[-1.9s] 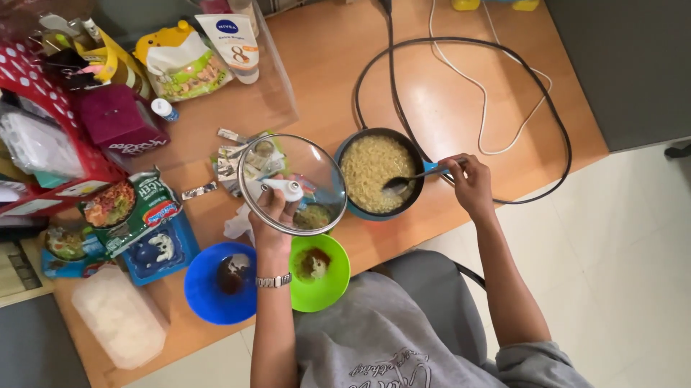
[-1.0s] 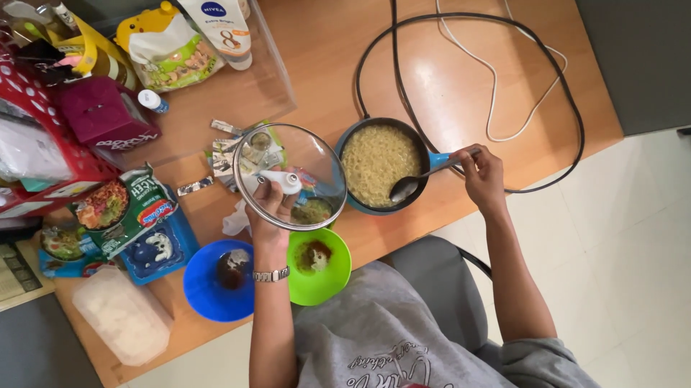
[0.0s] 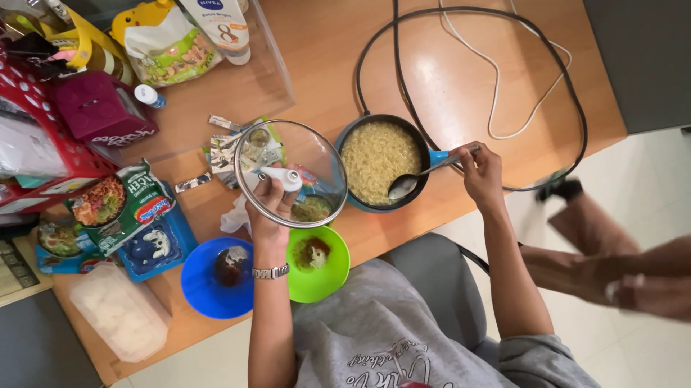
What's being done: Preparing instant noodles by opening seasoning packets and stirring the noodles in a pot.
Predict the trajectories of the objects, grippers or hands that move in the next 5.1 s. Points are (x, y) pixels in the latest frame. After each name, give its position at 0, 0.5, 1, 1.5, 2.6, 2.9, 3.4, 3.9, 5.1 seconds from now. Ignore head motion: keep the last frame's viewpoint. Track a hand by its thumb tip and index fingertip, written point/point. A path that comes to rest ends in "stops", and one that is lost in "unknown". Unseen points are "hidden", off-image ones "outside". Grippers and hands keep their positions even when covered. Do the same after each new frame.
glass pot lid with blue knob: (290, 174) (289, 173) (337, 138) (377, 157) (384, 162) (387, 164) (389, 169) (389, 169) hidden
metal spoon: (429, 170) (434, 170) (461, 183) (487, 185) (513, 141) (499, 141) (395, 184) (218, 324) outside
left hand: (277, 179)/(277, 165) (276, 177)/(275, 165) (317, 146)/(301, 129) (378, 161)/(382, 141) (403, 164)/(404, 161) (407, 173)/(412, 146) (315, 271)/(311, 265) outside/(199, 377) outside
right hand: (459, 146)/(452, 153) (471, 145)/(459, 151) (506, 174)/(491, 176) (529, 181)/(514, 180) (559, 123)/(544, 128) (542, 119)/(527, 125) (423, 144)/(412, 158) (218, 285)/(216, 300) outside

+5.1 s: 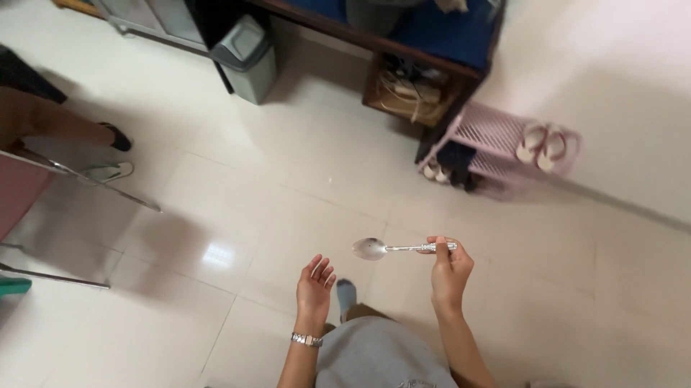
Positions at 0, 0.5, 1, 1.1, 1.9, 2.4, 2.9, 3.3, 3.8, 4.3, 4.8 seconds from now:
metal spoon: (404, 248) (362, 142) (306, 63) (303, 49) outside outside outside outside outside outside outside
left hand: (311, 265)/(320, 256) (289, 187)/(292, 185) (245, 104)/(243, 105) (232, 93)/(241, 97) (267, 23)/(278, 28) outside/(279, 0) outside outside outside outside/(237, 1) outside
right hand: (441, 239)/(428, 243) (391, 125)/(382, 132) (331, 48)/(323, 52) (327, 34)/(320, 38) outside outside outside outside outside outside outside

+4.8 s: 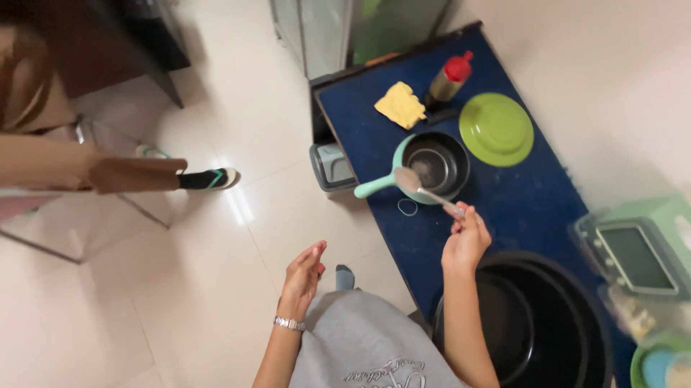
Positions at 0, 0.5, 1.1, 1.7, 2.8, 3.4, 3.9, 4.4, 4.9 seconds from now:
metal spoon: (429, 194) (312, 245) outside outside outside outside outside outside outside
left hand: (318, 249)/(320, 242) (270, 315)/(264, 328) outside outside outside outside outside outside outside
right hand: (470, 205)/(462, 206) (339, 221)/(334, 226) (174, 370)/(174, 383) outside outside outside outside outside outside

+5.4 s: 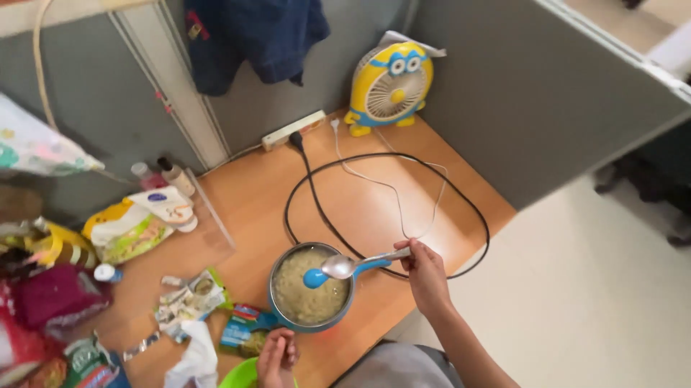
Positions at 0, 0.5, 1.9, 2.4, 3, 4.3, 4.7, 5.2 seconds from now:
glass pot lid with blue knob: (311, 285) (311, 285) hidden hidden hidden (308, 284) (306, 282) (302, 270)
metal spoon: (367, 260) (357, 253) (275, 313) (265, 361) outside (377, 231) (380, 222) (382, 219)
left hand: (282, 339)/(290, 332) (334, 343)/(329, 344) outside outside outside (317, 284)/(315, 266) (313, 276)/(316, 274) (298, 281)/(302, 266)
right hand: (413, 240)/(396, 247) (388, 218)/(376, 232) (272, 264)/(266, 286) unknown

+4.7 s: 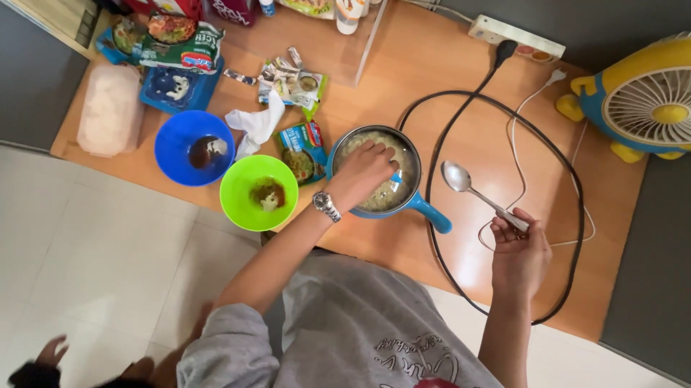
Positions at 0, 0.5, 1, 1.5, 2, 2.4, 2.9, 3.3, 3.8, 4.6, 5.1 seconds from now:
glass pot lid with blue knob: (375, 169) (382, 157) (356, 123) (349, 128) (343, 132) (339, 133) (336, 127) (337, 126) (334, 126) (334, 129) (327, 128)
metal spoon: (485, 198) (489, 199) (469, 197) (420, 168) (404, 190) (409, 194) (391, 195) (412, 184) (406, 191) (391, 203) (422, 171)
left hand: (385, 170)/(389, 171) (373, 158)/(389, 150) (345, 142)/(337, 119) (335, 145)/(321, 123) (331, 148)/(313, 128) (325, 151)/(308, 132) (323, 146)/(303, 125) (324, 143)/(304, 124) (320, 143)/(303, 125) (319, 145)/(301, 128) (313, 148)/(295, 130)
right hand: (538, 225)/(515, 214) (542, 227)/(519, 215) (519, 218)/(498, 211) (462, 181)/(450, 172) (433, 193)/(422, 187) (442, 197)/(430, 193) (423, 199)/(414, 196) (430, 195)/(422, 191) (430, 196)/(422, 191) (414, 206)/(408, 201) (442, 185)/(438, 186)

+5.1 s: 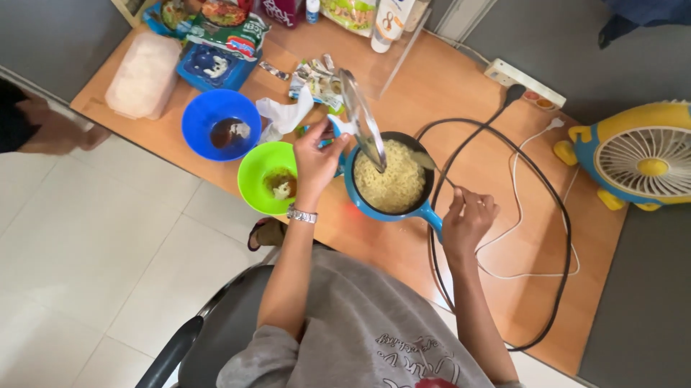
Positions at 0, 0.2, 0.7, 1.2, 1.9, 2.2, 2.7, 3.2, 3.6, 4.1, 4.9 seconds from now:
glass pot lid with blue knob: (362, 120) (358, 120) (358, 120) (354, 120) (356, 121) (358, 123) (358, 124) (357, 125) (354, 125) stops
metal spoon: (442, 175) (432, 181) (417, 197) (426, 178) (418, 189) (423, 187) (427, 203) (418, 200) (430, 182) (423, 181) (421, 191)
right hand: (459, 190)/(455, 190) (449, 188)/(446, 194) (447, 202)/(438, 214) (456, 189)/(448, 193) (448, 191)/(436, 201) (454, 194)/(448, 202) (451, 202)/(441, 212) (450, 203)/(444, 217) (458, 190)/(449, 197) (445, 184)/(435, 198) (446, 195)/(442, 204)

